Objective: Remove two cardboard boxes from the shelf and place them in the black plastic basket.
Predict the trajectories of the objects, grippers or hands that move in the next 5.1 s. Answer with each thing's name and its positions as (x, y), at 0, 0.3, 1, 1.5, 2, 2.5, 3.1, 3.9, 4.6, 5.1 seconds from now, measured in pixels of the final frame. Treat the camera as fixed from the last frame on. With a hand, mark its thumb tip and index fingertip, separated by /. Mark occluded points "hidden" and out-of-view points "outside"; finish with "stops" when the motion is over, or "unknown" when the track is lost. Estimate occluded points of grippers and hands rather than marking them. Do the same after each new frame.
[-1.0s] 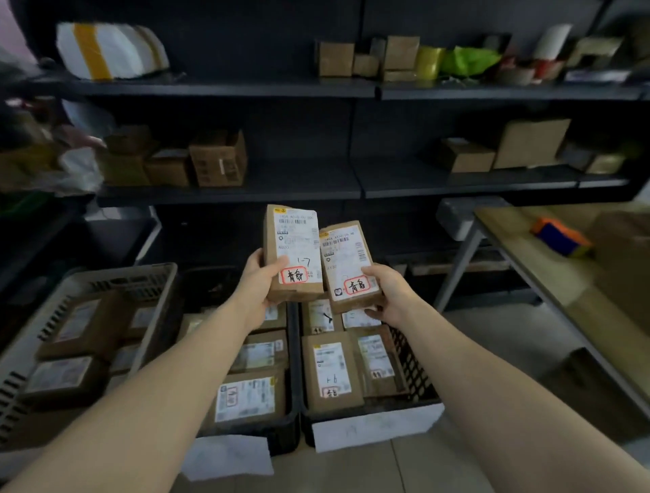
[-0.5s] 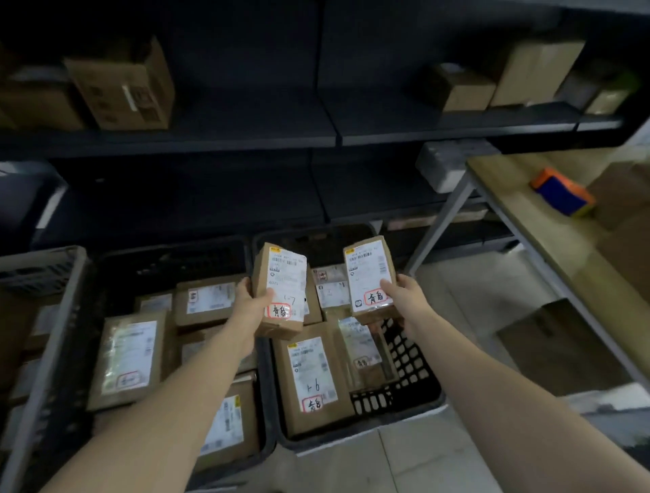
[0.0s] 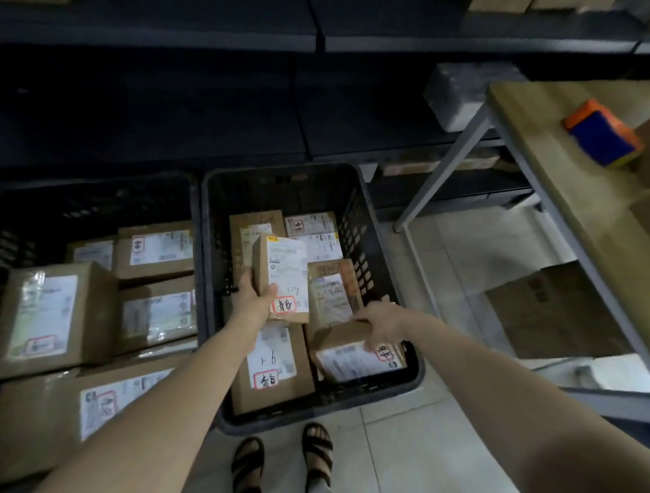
small cardboard box with white label marked 1-7: (281, 278) (301, 288) (306, 293) (313, 297) (317, 295) (321, 293) (323, 293) (334, 310) (334, 359) (345, 374)
small cardboard box with white shipping label: (357, 352) (357, 364) (343, 368) (355, 372) (355, 371) (354, 361) (344, 368) (354, 369) hidden hidden
left hand: (274, 285)/(250, 266) (292, 293)/(269, 273) (298, 298)/(274, 279) (304, 297)/(283, 279) (308, 297)/(285, 277) (312, 293)/(290, 274) (313, 292)/(293, 273) (328, 309)/(317, 284) (314, 321)/(317, 310) (312, 339)/(318, 321)
right hand: (363, 350)/(352, 326) (366, 356)/(348, 338) (363, 367)/(346, 347) (348, 372)/(351, 349) (361, 370)/(344, 356) (357, 373)/(356, 344) (351, 356)/(342, 332) (354, 297)/(347, 246) (367, 364)/(346, 335) (359, 371)/(359, 349)

